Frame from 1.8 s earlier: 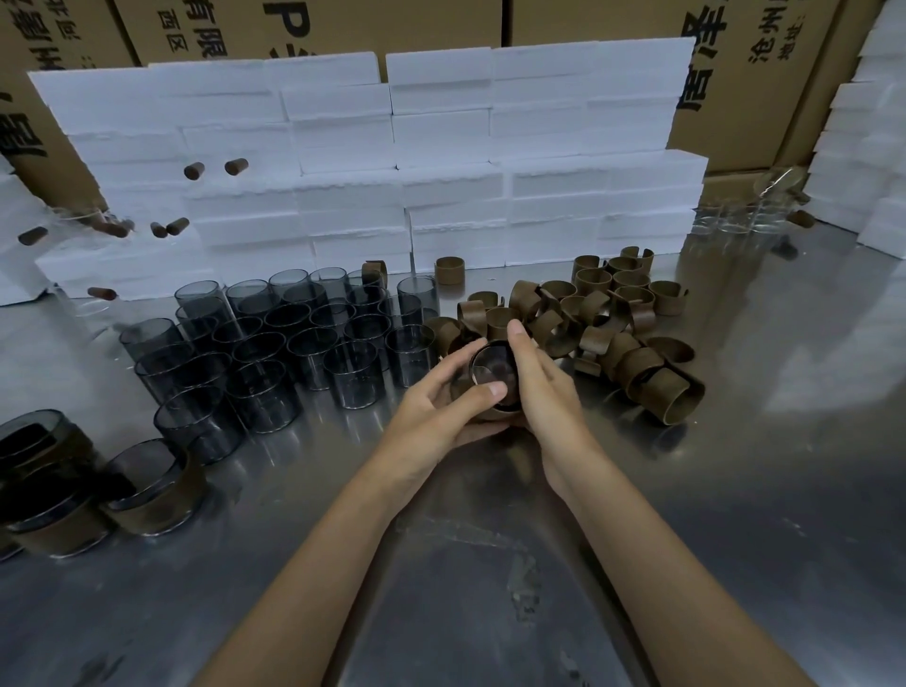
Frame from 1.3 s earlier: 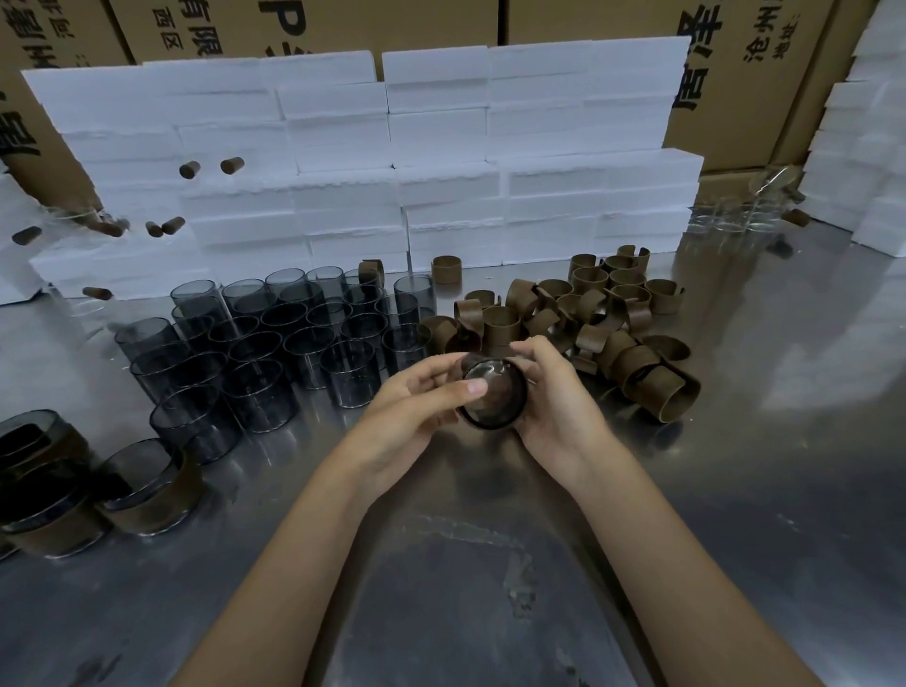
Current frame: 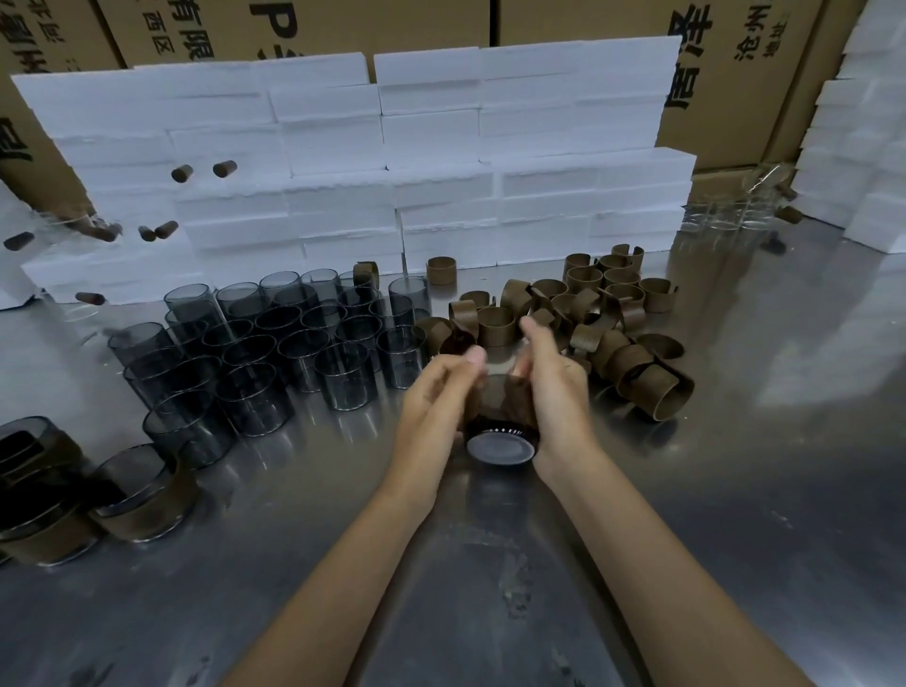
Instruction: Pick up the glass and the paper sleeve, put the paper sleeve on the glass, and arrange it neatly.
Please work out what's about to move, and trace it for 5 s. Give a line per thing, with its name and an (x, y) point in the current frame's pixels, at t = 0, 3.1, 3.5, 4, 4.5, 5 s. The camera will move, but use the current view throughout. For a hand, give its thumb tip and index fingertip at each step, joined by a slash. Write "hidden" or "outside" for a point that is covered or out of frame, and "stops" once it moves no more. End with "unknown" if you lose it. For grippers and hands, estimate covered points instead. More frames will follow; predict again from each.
smoky grey glass: (501, 421) (110, 469) stops
brown paper sleeve: (501, 401) (86, 502) stops
smoky grey glass: (190, 429) (168, 434) (410, 310) (481, 358) (483, 362) (462, 374)
right hand: (518, 322)/(521, 376) (197, 430)/(188, 411) (411, 303)/(441, 321) (457, 338)/(474, 335) (516, 331)/(472, 353) (452, 338)/(443, 346)

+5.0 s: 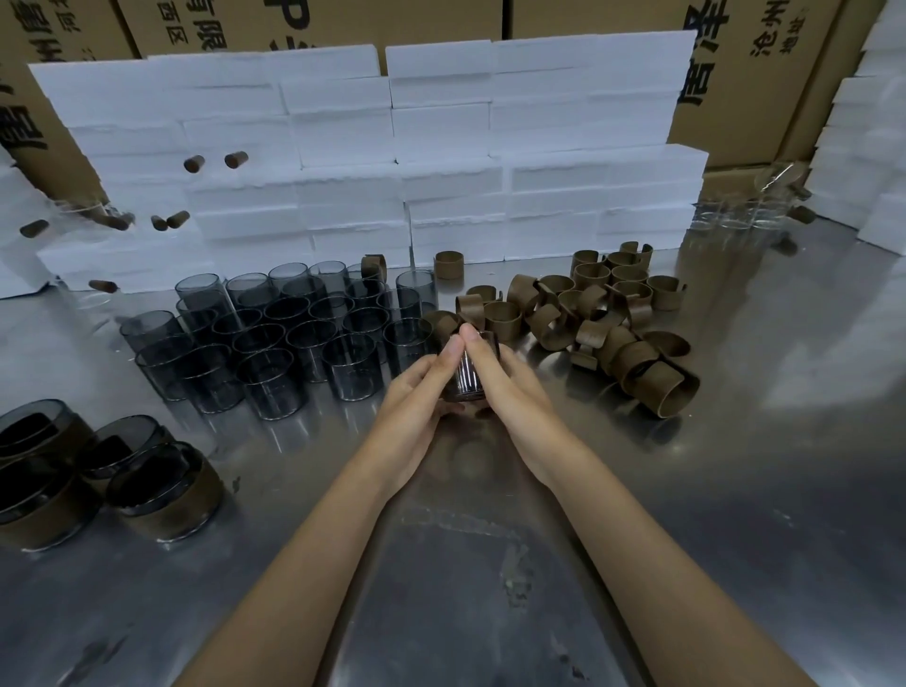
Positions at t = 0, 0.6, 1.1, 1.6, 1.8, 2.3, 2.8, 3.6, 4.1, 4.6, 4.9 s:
smoky grey glass: (469, 367) (471, 368) (455, 367) (477, 359) (459, 355) (476, 369) (452, 376) (461, 362) (452, 366) (429, 360) (438, 364)
brown paper sleeve: hidden hidden hidden hidden hidden hidden hidden hidden hidden (493, 329) (453, 365)
left hand: (462, 338)/(477, 355) (446, 347)/(460, 358) (427, 341)/(458, 347) (452, 341)/(474, 352) (422, 348)/(442, 346) (459, 344)/(476, 341) (437, 342)/(447, 353) (428, 347)/(451, 339) (458, 364)/(459, 346) (433, 361)/(432, 331) (429, 321)/(450, 334)
right hand: (459, 331)/(449, 339) (504, 337)/(467, 361) (458, 330)/(438, 350) (508, 324)/(462, 348) (492, 338)/(472, 339) (501, 317)/(456, 346) (473, 343)/(447, 343) (468, 338)/(487, 348) (494, 344)/(492, 366) (510, 322)/(503, 324) (468, 356)/(462, 351)

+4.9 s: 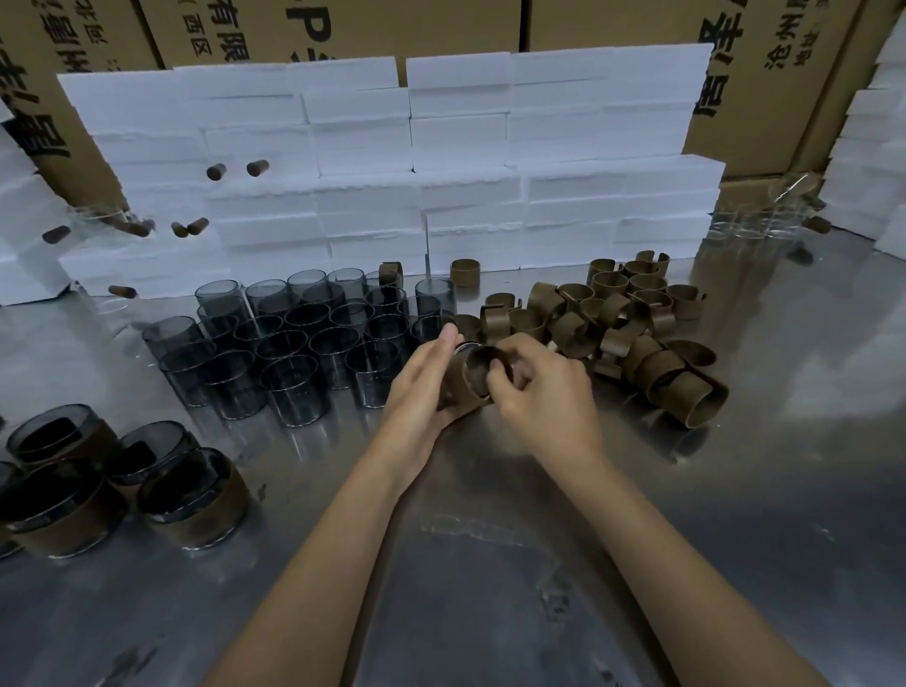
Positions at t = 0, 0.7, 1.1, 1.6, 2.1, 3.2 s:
smoky grey glass: (464, 371) (465, 374) (462, 374) (466, 385) (490, 420) (503, 429)
brown paper sleeve: (478, 373) (466, 382) (459, 389) (466, 375) (490, 429) (503, 412)
left hand: (458, 328)/(474, 342) (473, 346)/(478, 344) (467, 344)/(475, 344) (445, 325)/(473, 347) (466, 346)/(493, 371) (485, 346)/(511, 361)
right hand: (494, 364)/(488, 359) (465, 314)/(455, 345) (484, 318)/(459, 360) (490, 334)/(477, 363) (493, 345)/(480, 372) (484, 347)/(472, 358)

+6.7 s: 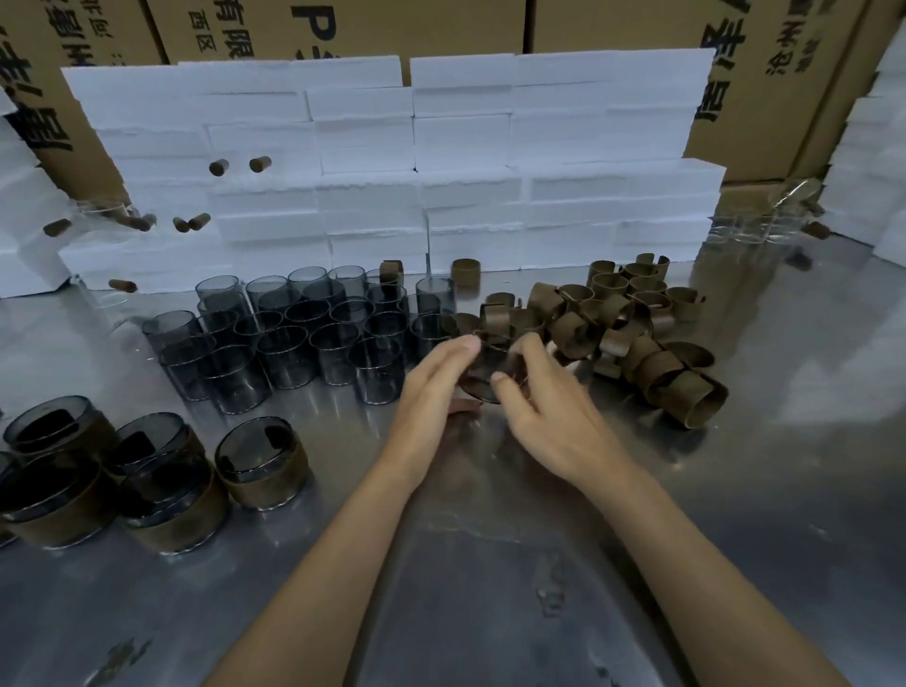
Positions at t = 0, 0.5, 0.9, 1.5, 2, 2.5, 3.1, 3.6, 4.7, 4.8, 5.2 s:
smoky grey glass: (488, 371) (518, 363) (501, 370) (501, 362) (512, 370) (504, 368) (488, 368) (501, 373) (506, 373) (507, 370) (508, 365)
left hand: (471, 347)/(477, 349) (487, 345)/(509, 374) (470, 351)/(484, 353) (499, 344)/(491, 351) (503, 354)/(489, 346) (496, 335)/(512, 347) (457, 346)/(473, 359) (494, 342)/(505, 349) (469, 346)/(482, 356) (467, 351)/(483, 353) (476, 351)/(482, 344)
right hand: (492, 372)/(506, 373) (505, 343)/(487, 344) (534, 337)/(504, 341) (513, 330)/(490, 343) (543, 338)/(494, 361) (499, 335)/(478, 348) (508, 338)/(488, 362) (530, 332)/(485, 355) (543, 340)/(502, 366) (538, 336)/(502, 358) (524, 325)/(490, 361)

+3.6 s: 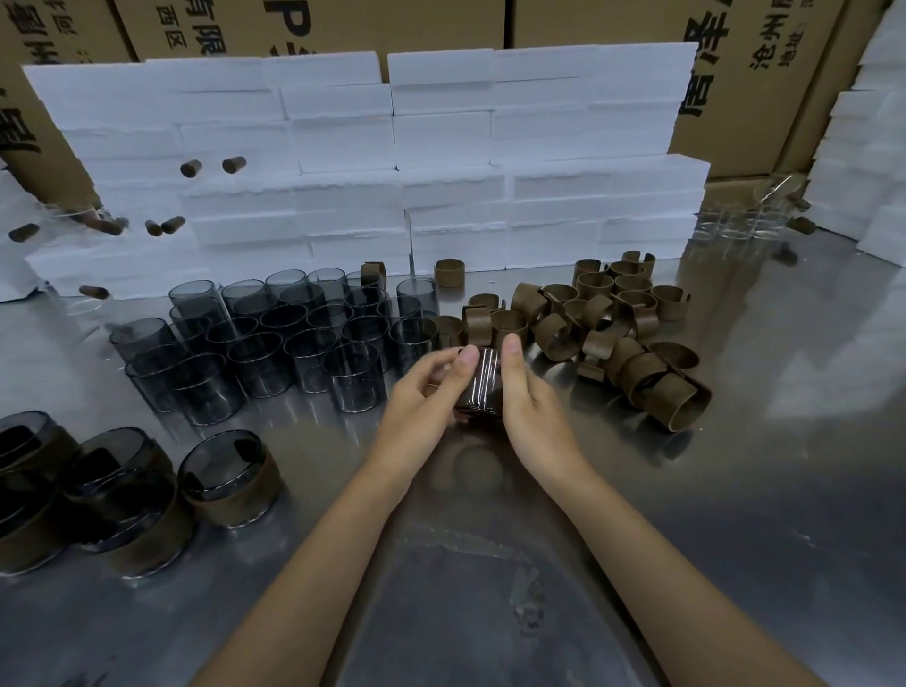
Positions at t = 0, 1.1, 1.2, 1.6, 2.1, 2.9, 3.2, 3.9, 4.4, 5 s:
smoky grey glass: (480, 380) (487, 378) (487, 376) (488, 370) (466, 370) (473, 365) (485, 365) (447, 365) (437, 365) (451, 373)
brown paper sleeve: (477, 324) (477, 324) (477, 324) (477, 324) (477, 324) (477, 324) (477, 324) (477, 324) (495, 303) (453, 371)
left hand: (471, 348)/(485, 354) (448, 351)/(462, 361) (446, 357)/(463, 358) (454, 357)/(461, 349) (481, 373)/(454, 341) (438, 378)/(456, 352) (471, 370)/(482, 349) (445, 363)/(440, 338) (438, 361)/(436, 329) (461, 358)/(454, 341)
right hand: (509, 337)/(464, 361) (524, 344)/(482, 371) (519, 340)/(483, 363) (503, 329)/(471, 366) (485, 359)/(453, 359) (489, 348)/(467, 353) (483, 348)/(502, 347) (484, 327)/(496, 333) (523, 299)/(516, 316) (471, 352)/(449, 328)

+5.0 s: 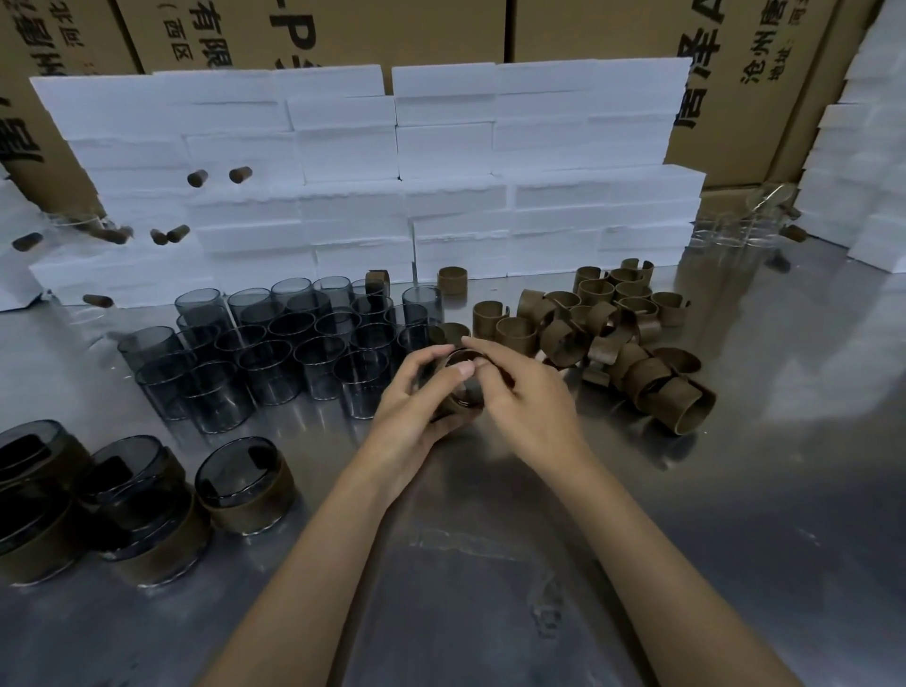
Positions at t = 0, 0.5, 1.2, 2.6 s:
smoky grey glass: (462, 380) (469, 388) (484, 387) (496, 423)
brown paper sleeve: (467, 377) (472, 397) (486, 383) (499, 404)
left hand: (473, 364)/(463, 348) (481, 372)/(477, 356) (476, 363)/(477, 356) (490, 354)/(497, 384)
right hand: (482, 359)/(459, 335) (475, 323)/(447, 351) (499, 344)/(480, 356) (501, 338)/(506, 373)

